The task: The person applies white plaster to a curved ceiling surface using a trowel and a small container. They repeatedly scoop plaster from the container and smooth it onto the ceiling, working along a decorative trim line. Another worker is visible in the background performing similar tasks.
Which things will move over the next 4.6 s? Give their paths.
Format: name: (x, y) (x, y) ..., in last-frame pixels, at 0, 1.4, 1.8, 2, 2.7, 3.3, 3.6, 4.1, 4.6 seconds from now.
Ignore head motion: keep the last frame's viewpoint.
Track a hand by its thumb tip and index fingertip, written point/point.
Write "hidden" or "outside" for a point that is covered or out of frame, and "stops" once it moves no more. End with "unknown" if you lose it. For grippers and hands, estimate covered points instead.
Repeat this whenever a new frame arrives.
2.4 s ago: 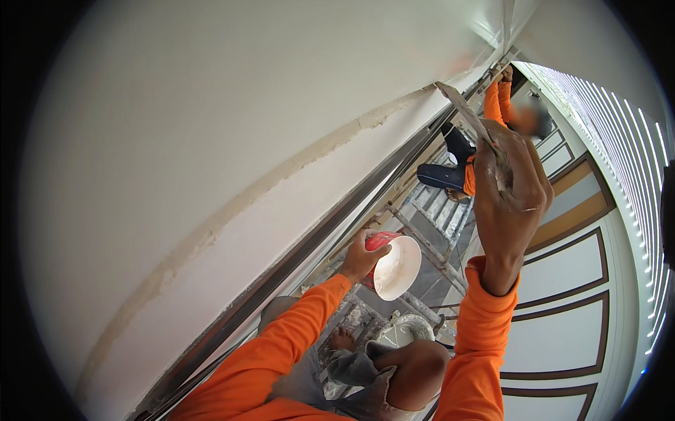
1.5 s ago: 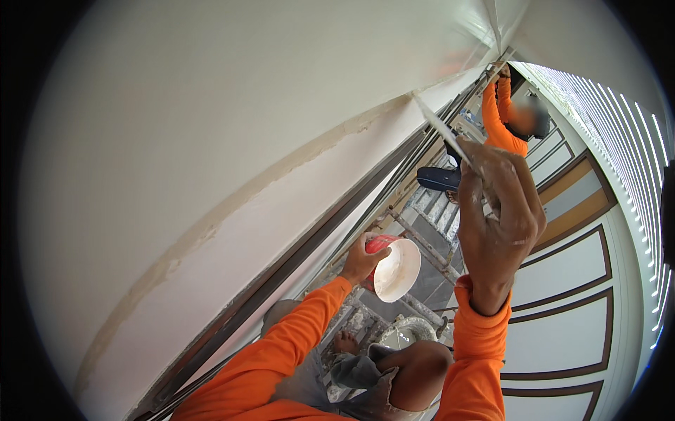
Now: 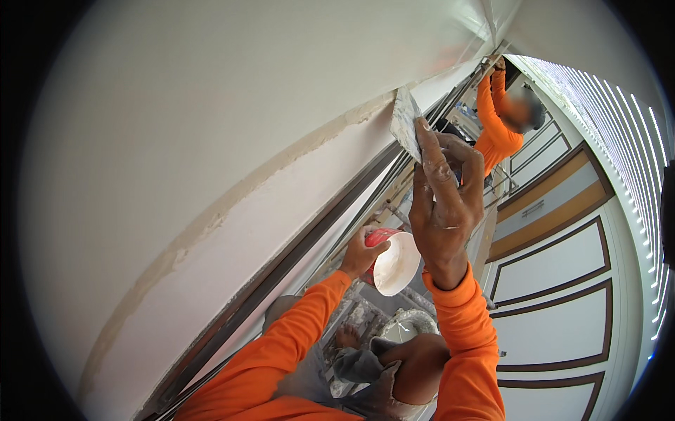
red plaster container: (391, 262) (390, 261) (389, 260) (390, 261) (397, 248) (400, 254) stops
metal putty knife: (408, 128) (418, 122) (425, 128) (426, 131) (401, 275) (429, 286) (423, 289) (409, 291) (437, 248)
left hand: (389, 244)/(375, 229) (388, 243)/(374, 229) (387, 243)/(374, 229) (388, 243)/(375, 229) (371, 226)/(375, 228) (386, 239)/(377, 222) (388, 244)/(381, 223) stops
right hand: (424, 162)/(419, 126) (432, 165)/(425, 120) (404, 167)/(415, 128) (405, 170)/(418, 132) (416, 292)/(408, 275) (442, 300)/(440, 287) (434, 296)/(432, 287) (424, 299)/(419, 293) (443, 266)/(433, 250)

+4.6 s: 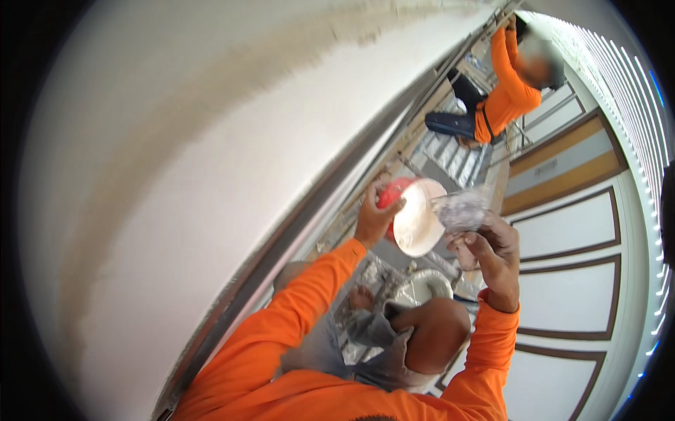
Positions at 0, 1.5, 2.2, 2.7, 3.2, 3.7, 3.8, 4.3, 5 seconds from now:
metal putty knife: (460, 213) (471, 75) (469, 46) (450, 60) (433, 77) (462, 52) (456, 54) (428, 83) (436, 73)
right hand: (466, 234)/(456, 214) (490, 101)/(489, 65) (504, 99)/(497, 62) (490, 128)/(484, 71) (491, 151)/(484, 86) (498, 118)/(488, 63) (496, 118)/(485, 65) (489, 145)/(479, 91) (468, 107)/(458, 65)

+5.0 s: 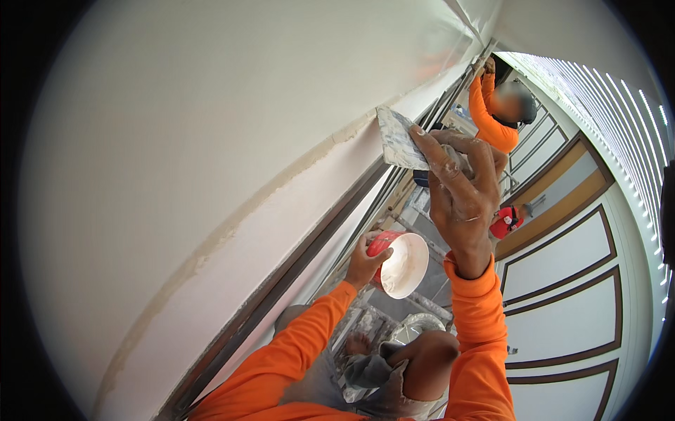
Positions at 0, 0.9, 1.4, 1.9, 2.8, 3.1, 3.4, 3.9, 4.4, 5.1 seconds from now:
red plaster container: (400, 264) (399, 264) (399, 265) (395, 255) (392, 252) (393, 251) (393, 253) stops
metal putty knife: (403, 142) (422, 122) (385, 155) (429, 251) (391, 278) (395, 269) (447, 220) (452, 130) (438, 108) (448, 106)
left hand: (392, 250)/(380, 235) (390, 251)/(380, 236) (390, 250)/(378, 235) (378, 241)/(371, 225) (371, 239)/(364, 223) (372, 241)/(364, 227) (373, 240)/(367, 228) (379, 244)/(369, 232) stops
right hand: (430, 164)/(416, 135) (451, 143)/(437, 120) (437, 182)/(417, 155) (440, 258)/(439, 248) (403, 285)/(402, 277) (407, 279)/(406, 280) (448, 238)/(445, 226) (455, 146)/(456, 129) (448, 122)/(443, 104) (465, 125)/(459, 109)

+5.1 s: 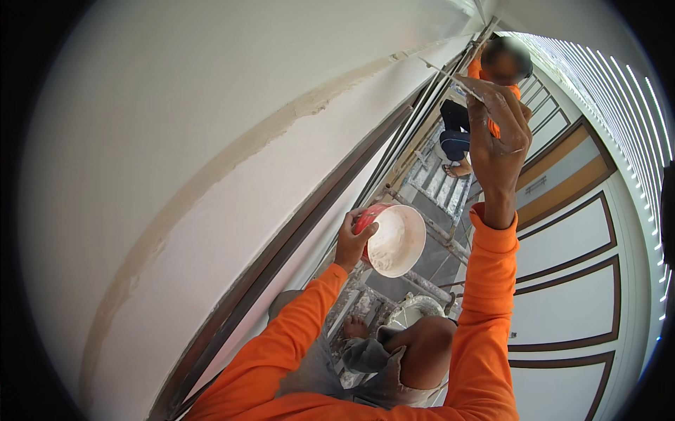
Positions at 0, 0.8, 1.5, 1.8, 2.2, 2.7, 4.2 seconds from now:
metal putty knife: (447, 76) (433, 72) (432, 77) (424, 86) (412, 84) (449, 76) (411, 245)
right hand: (466, 98)/(460, 79) (459, 104)/(452, 80) (455, 112)/(453, 91) (429, 112)/(428, 85) (415, 101)/(411, 76) (462, 102)/(455, 79) (425, 254)/(419, 243)

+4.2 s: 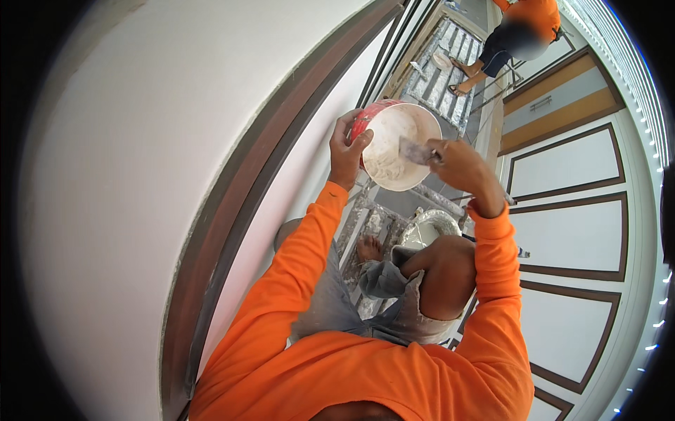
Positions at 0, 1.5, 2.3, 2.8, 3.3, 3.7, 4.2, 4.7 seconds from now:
metal putty knife: (418, 153) outside outside outside outside outside outside outside
right hand: (435, 162)/(427, 151) outside outside outside outside outside outside outside

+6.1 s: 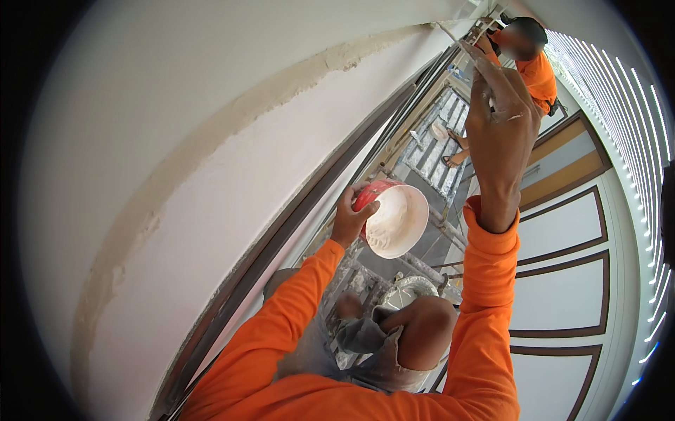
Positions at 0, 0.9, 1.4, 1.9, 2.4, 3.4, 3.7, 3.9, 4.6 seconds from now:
red plaster container: (392, 219) (392, 218) (393, 218) (392, 220) (390, 216) (393, 220) (388, 213) (381, 212) (376, 219)
metal putty knife: (456, 41) (457, 46) (444, 40) (449, 37) (422, 219) (381, 240) (404, 224) (417, 209) (454, 210)
left hand: (378, 204)/(368, 186) (378, 204)/(369, 186) (379, 204)/(369, 186) (379, 204)/(370, 187) (374, 201)/(366, 183) (373, 202)/(368, 185) (367, 196)/(362, 183) (366, 196)/(357, 184) (370, 203)/(352, 192)
right hand: (476, 84)/(471, 55) (489, 96)/(481, 63) (479, 82)/(465, 49) (482, 75)/(465, 48) (438, 230)/(433, 221) (402, 244)/(391, 236) (416, 238)/(411, 231) (425, 225)/(419, 219) (453, 220)/(452, 203)

